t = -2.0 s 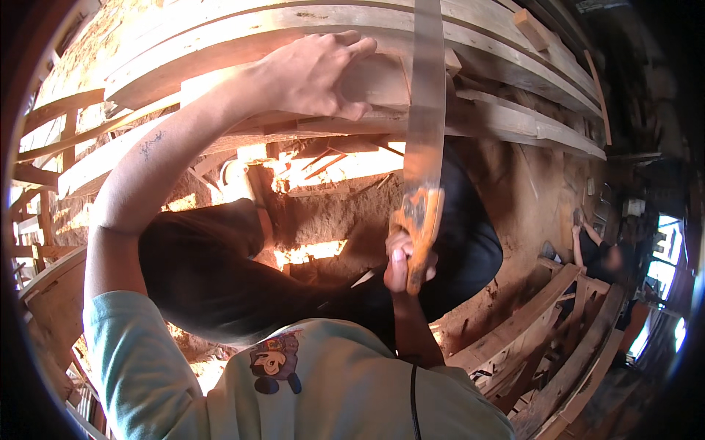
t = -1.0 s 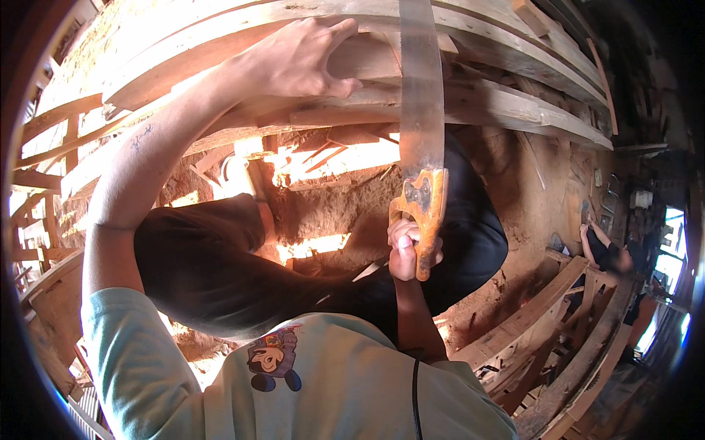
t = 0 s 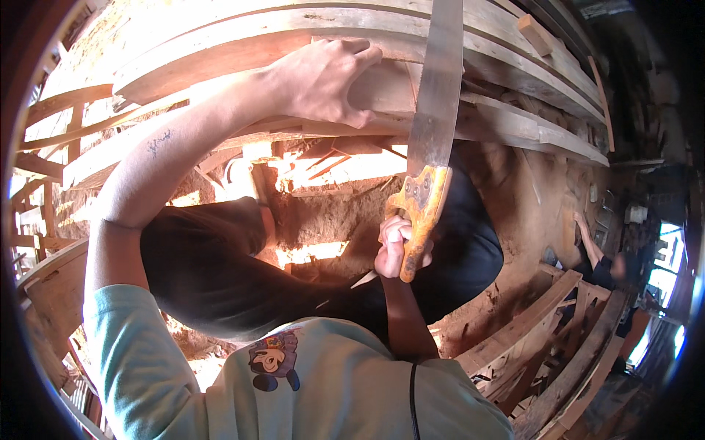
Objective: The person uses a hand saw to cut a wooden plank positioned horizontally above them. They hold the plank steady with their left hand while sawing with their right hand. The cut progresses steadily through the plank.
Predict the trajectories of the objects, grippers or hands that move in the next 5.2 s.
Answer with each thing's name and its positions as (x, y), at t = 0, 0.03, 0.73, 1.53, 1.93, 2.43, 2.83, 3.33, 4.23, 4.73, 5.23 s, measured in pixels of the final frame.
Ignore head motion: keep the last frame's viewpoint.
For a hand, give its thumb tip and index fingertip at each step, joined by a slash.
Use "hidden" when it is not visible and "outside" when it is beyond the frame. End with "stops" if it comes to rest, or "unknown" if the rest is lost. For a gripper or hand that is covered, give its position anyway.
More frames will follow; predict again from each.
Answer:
hand saw with orange handle: (433, 134) (436, 135) (447, 123) (449, 135) (444, 124) (445, 124) (445, 114) (441, 106) (441, 120) (441, 117) (435, 113)
left hand: (364, 106)/(377, 53) (364, 108)/(376, 54) (358, 116)/(341, 54) (358, 106)/(338, 54) (360, 110)/(338, 57) (356, 114)/(341, 59) (357, 110)/(339, 56) (356, 114)/(328, 65) (354, 118)/(345, 58) (354, 111)/(336, 59) (363, 113)/(325, 72)
right hand: (398, 234)/(402, 236) (401, 235)/(405, 237) (435, 242)/(433, 243) (449, 260)/(453, 258) (444, 250)/(444, 254) (438, 250)/(436, 254) (435, 239)/(435, 233) (430, 228)/(430, 225) (426, 241)/(427, 239) (424, 238)/(425, 238) (414, 230)/(416, 229)

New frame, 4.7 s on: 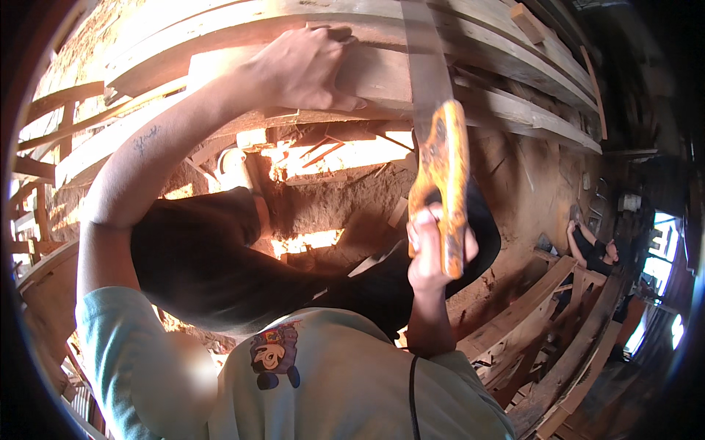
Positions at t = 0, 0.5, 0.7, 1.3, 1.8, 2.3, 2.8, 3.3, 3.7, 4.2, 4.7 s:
hand saw with orange handle: (435, 101) (429, 98) (433, 119) (429, 120) (433, 143) (423, 134) (422, 119) (426, 128) (432, 123) (433, 91) (436, 83)
short wide wooden plank: (319, 73) (316, 70) (317, 68) (311, 57) (313, 58) (309, 58) (306, 57) (311, 57) (309, 59) (315, 62) (317, 62)
left hand: (347, 98)/(329, 48) (357, 99)/(318, 60) (362, 89)/(339, 38) (351, 81)/(344, 24) (352, 83)/(342, 26) (340, 82)/(319, 43) (349, 83)/(341, 26) (348, 83)/(338, 27) (348, 83)/(355, 19) (352, 90)/(335, 36) (343, 91)/(346, 30)
right hand: (422, 222)/(423, 222) (412, 215)/(413, 214) (402, 231)/(406, 229) (416, 231)/(419, 231) (413, 253)/(419, 252) (413, 241)/(420, 240) (405, 228)/(410, 227) (411, 240)/(416, 239) (426, 243)/(427, 242) (425, 221)/(423, 213) (431, 212)/(428, 205)

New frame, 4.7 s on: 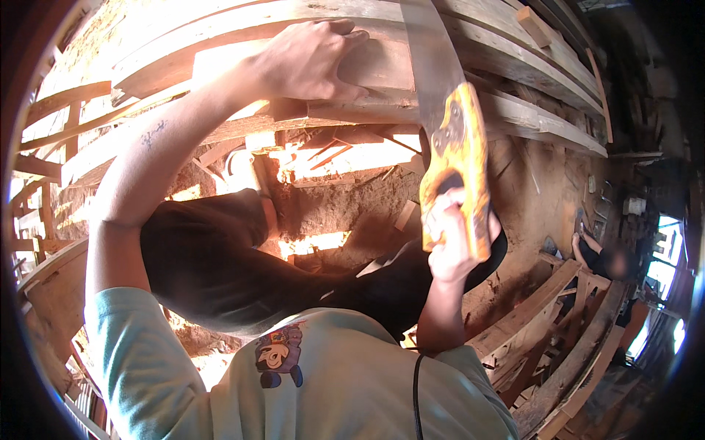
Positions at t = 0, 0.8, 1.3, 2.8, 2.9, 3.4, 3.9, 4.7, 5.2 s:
hand saw with orange handle: (445, 88) (454, 91) (450, 83) (449, 112) (452, 127) (451, 116) (448, 132) (446, 100) (435, 82)
short wide wooden plank: (326, 66) (326, 72) (329, 71) (331, 70) (328, 71) (324, 70) (332, 72) (332, 75) (341, 72)
left hand: (352, 95)/(355, 33) (360, 94)/(361, 35) (358, 98)/(363, 45) (360, 98)/(364, 40) (362, 94)/(370, 36) (366, 95)/(371, 41) (360, 99)/(364, 41) (357, 103)/(363, 43) (365, 107)/(358, 36)
right hand: (439, 216)/(436, 209) (466, 212)/(466, 214) (465, 194)/(466, 198) (437, 236)/(439, 232) (441, 247)/(443, 246) (449, 230)/(447, 231) (435, 251)/(434, 249) (446, 222)/(447, 225) (423, 187)/(423, 183)

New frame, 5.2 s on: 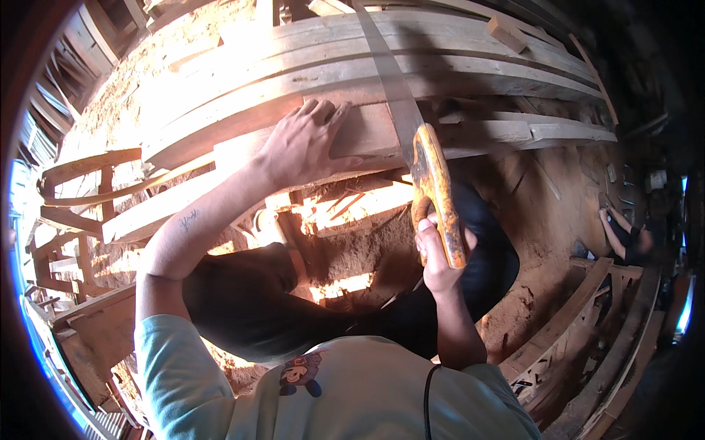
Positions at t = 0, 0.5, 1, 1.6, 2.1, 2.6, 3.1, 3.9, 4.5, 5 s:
hand saw with orange handle: (411, 128) (424, 145) (434, 157) (432, 155) (429, 151) (432, 147) (426, 148) (426, 140) (457, 219) (448, 191)
left hand: (356, 163)/(339, 100) (362, 173)/(352, 107) (367, 174)/(382, 125) (362, 161)/(342, 100) (362, 157)/(331, 106) (362, 154)/(331, 106) (359, 154)/(329, 106) (361, 156)/(331, 109) (357, 155)/(325, 112) (360, 153)/(329, 108)
right hand: (417, 225)/(416, 221) (426, 257)/(432, 252) (447, 271)/(446, 273) (451, 265)/(445, 263) (446, 257)/(440, 254) (445, 257)/(442, 249) (442, 259)/(442, 258) (444, 243)/(444, 245) (473, 328)/(480, 324) (459, 313)/(457, 315)

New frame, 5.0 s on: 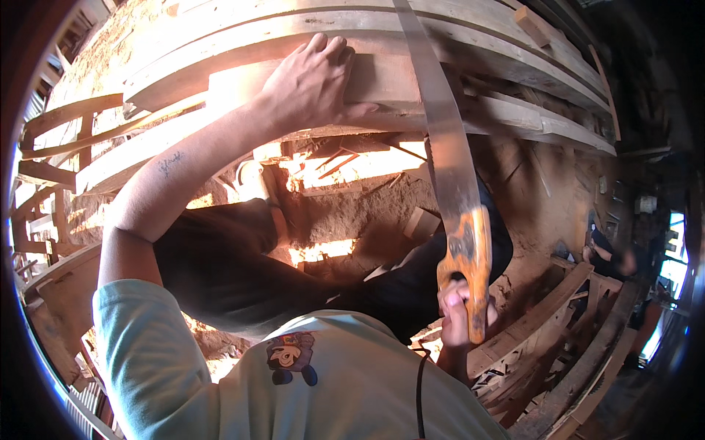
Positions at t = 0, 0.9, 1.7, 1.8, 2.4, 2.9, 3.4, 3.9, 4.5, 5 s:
hand saw with orange handle: (453, 165) (452, 193) (456, 166) (452, 160) (468, 171) (473, 209) (473, 222) (453, 180) (461, 163) (462, 133)
left hand: (369, 107)/(343, 55) (363, 105)/(340, 50) (371, 104)/(345, 58) (370, 104)/(343, 59) (368, 107)/(335, 62) (363, 99)/(338, 47) (364, 100)/(335, 47) (354, 110)/(338, 51) (366, 109)/(343, 50) (365, 116)/(339, 59)
right hand: (447, 293)/(446, 296) (451, 335)/(449, 337) (456, 297)/(458, 299) (454, 293)/(456, 295) (469, 292)/(475, 288) (465, 335)/(467, 334) (457, 353)/(461, 353) (441, 302)/(452, 299) (459, 283)/(464, 280) (469, 249)/(467, 246)

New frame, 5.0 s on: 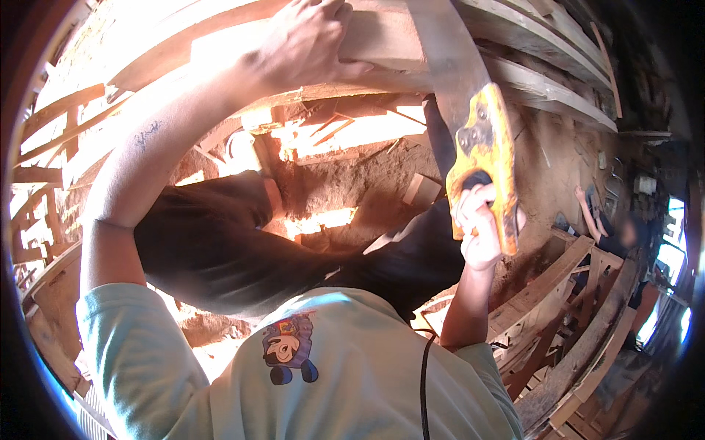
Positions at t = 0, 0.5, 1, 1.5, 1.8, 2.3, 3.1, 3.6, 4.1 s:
hand saw with orange handle: (465, 88) (463, 112) (460, 147) (457, 138) (446, 64) (455, 85) (435, 41) (494, 41) (521, 61)
left hand: (357, 74)/(327, 17) (355, 76)/(324, 21) (350, 65)/(329, 7) (356, 59)/(336, 2) (354, 66)/(337, 9) (368, 79)/(358, 12) (343, 65)/(307, 13) (348, 66)/(306, 17) (348, 66)/(312, 9)
right hand: (476, 213)/(474, 209) (465, 243)/(467, 238) (446, 273)/(458, 266) (442, 276)/(455, 267) (439, 178)/(438, 174) (434, 200)/(439, 202) (482, 156)/(481, 169) (522, 138)/(520, 149) (524, 161)/(521, 170)

